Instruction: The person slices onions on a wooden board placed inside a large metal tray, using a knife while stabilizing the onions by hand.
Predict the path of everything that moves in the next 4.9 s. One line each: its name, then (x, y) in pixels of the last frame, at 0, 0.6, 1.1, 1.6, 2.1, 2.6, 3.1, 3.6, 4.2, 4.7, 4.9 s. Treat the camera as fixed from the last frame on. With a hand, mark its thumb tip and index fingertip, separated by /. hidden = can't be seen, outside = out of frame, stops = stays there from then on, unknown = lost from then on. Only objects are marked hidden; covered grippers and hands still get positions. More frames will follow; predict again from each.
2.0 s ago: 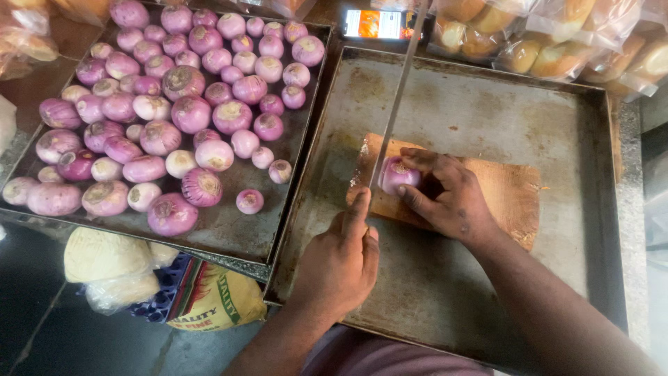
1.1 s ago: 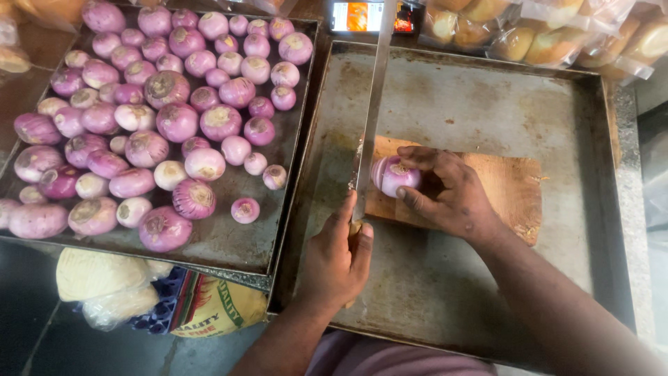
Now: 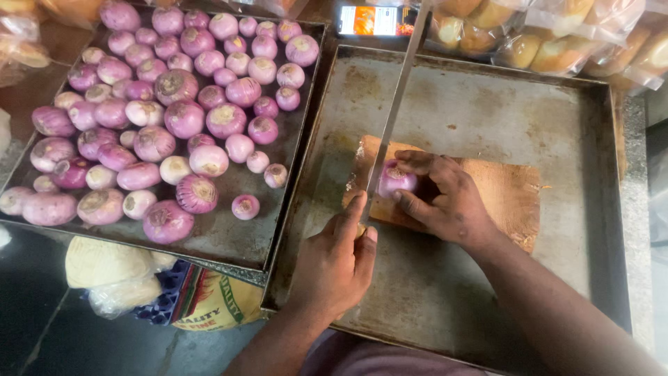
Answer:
long knife with wooden handle: (382, 151) (376, 179) (369, 192) (377, 180) (374, 161) (380, 167) (383, 171) (390, 166) (387, 169) (371, 197) (386, 172)
left hand: (372, 235)/(361, 193) (364, 259)/(354, 209) (359, 264)/(349, 215) (367, 248)/(361, 205) (364, 237)/(354, 194) (367, 241)/(358, 196) (371, 238)/(363, 191) (382, 234)/(375, 193) (373, 244)/(364, 197) (358, 264)/(354, 213) (374, 239)/(369, 195)

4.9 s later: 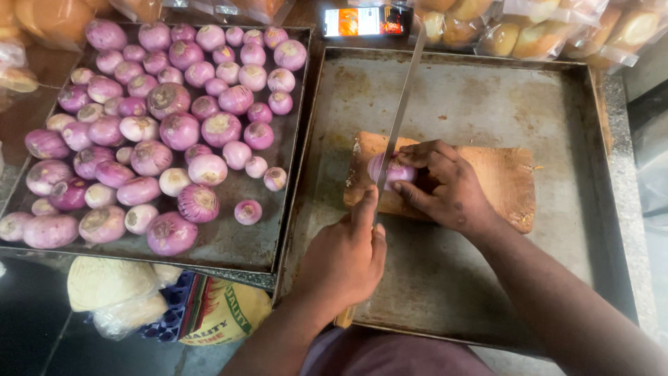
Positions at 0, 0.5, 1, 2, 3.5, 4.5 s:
long knife with wooden handle: (385, 165) (393, 155) (382, 155) (388, 163) (388, 170) (375, 211)
left hand: (380, 232)/(370, 189) (387, 228)/(378, 187) (376, 228)/(365, 181) (383, 229)/(373, 185) (382, 239)/(371, 191) (370, 276)/(359, 228)

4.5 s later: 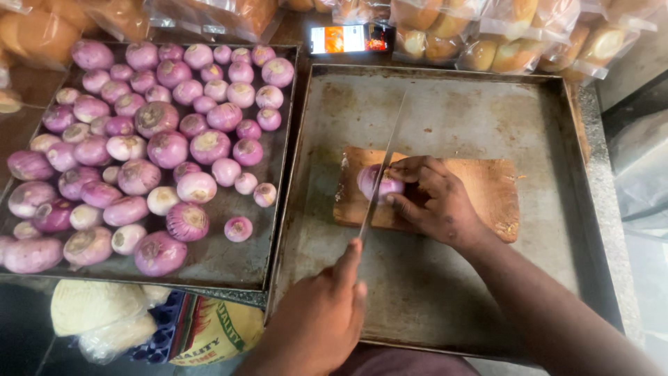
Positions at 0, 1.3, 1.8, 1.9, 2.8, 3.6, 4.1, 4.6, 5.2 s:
long knife with wooden handle: (366, 225) (375, 198) (366, 227) (375, 208) (381, 192) (375, 217) (388, 188) (382, 193) (375, 222)
left hand: (362, 290)/(351, 241) (367, 264)/(356, 216) (359, 293)/(350, 242) (369, 269)/(360, 224) (374, 263)/(364, 217) (370, 277)/(360, 227) (382, 249)/(375, 204) (374, 258)/(362, 211) (371, 284)/(361, 232)

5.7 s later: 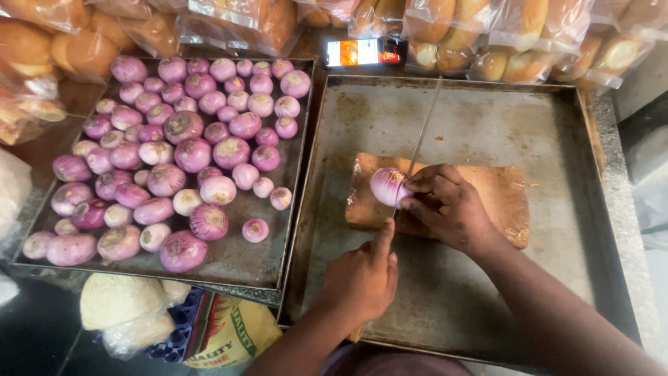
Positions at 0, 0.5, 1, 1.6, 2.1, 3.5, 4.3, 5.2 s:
long knife with wooden handle: (397, 205) (395, 191) (397, 195) (396, 209) (395, 197) (401, 198) (381, 198) (387, 199)
left hand: (393, 260)/(387, 219) (384, 256)/(377, 215) (392, 253)/(382, 213) (390, 261)/(383, 216) (388, 255)/(382, 212) (395, 254)/(389, 213) (372, 254)/(366, 209) (382, 255)/(372, 212)
right hand: (405, 206)/(411, 187) (408, 206)/(414, 188) (407, 203)/(415, 187) (407, 205)/(415, 189) (407, 206)/(412, 190) (405, 204)/(410, 190) (397, 207)/(406, 173) (421, 188)/(423, 162)

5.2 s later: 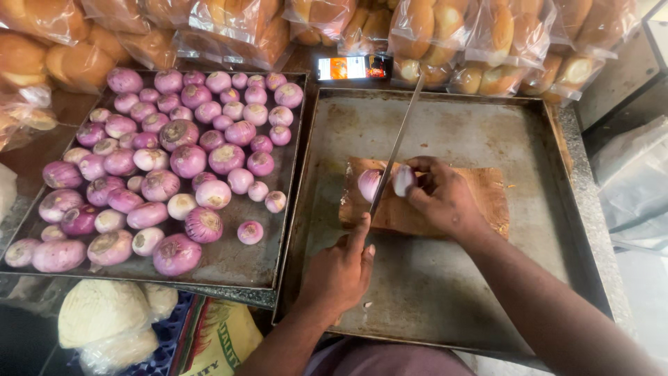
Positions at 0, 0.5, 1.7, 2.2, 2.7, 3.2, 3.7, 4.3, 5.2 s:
long knife with wooden handle: (377, 198) (337, 189) (358, 231) (362, 218) (364, 210) (365, 206) (369, 202) (374, 198) (375, 195)
peeled red onion: (371, 185) (371, 185) (385, 185) stops
red onion half: (404, 181) hidden (479, 197) stops
left hand: (372, 251)/(363, 211) (343, 251)/(326, 219) (346, 289)/(349, 237) (363, 256)/(357, 214) (359, 256)/(360, 211) (364, 256)/(360, 208) (367, 252)/(364, 205) (371, 250)/(366, 199) (373, 244)/(368, 198)
right hand: (409, 188)/(410, 164) (464, 192)/(455, 180) (397, 202)/(391, 183) (398, 203)/(395, 190) (401, 205)/(398, 191) (394, 199)/(395, 187) (393, 198)/(389, 182) (392, 197)/(391, 183) (395, 198)/(394, 185)

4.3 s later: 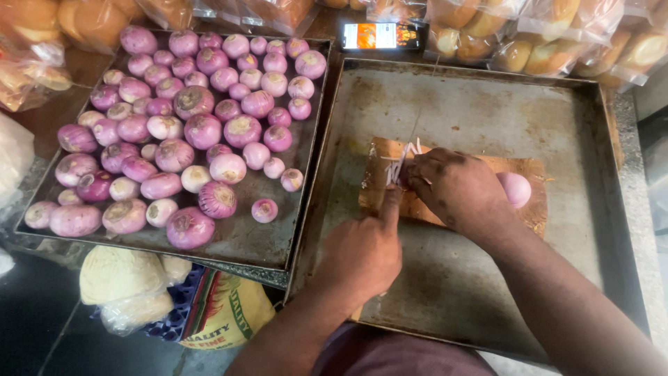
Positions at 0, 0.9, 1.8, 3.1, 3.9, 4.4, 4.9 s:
left hand: (389, 240)/(386, 186) (391, 235)/(388, 185) (397, 231)/(393, 180) (391, 228)/(393, 180) (397, 225)/(398, 176) (399, 234)/(393, 184) (398, 227)/(399, 177)
right hand: (414, 184)/(413, 170) (417, 185)/(417, 172) (422, 188)/(420, 169) stops

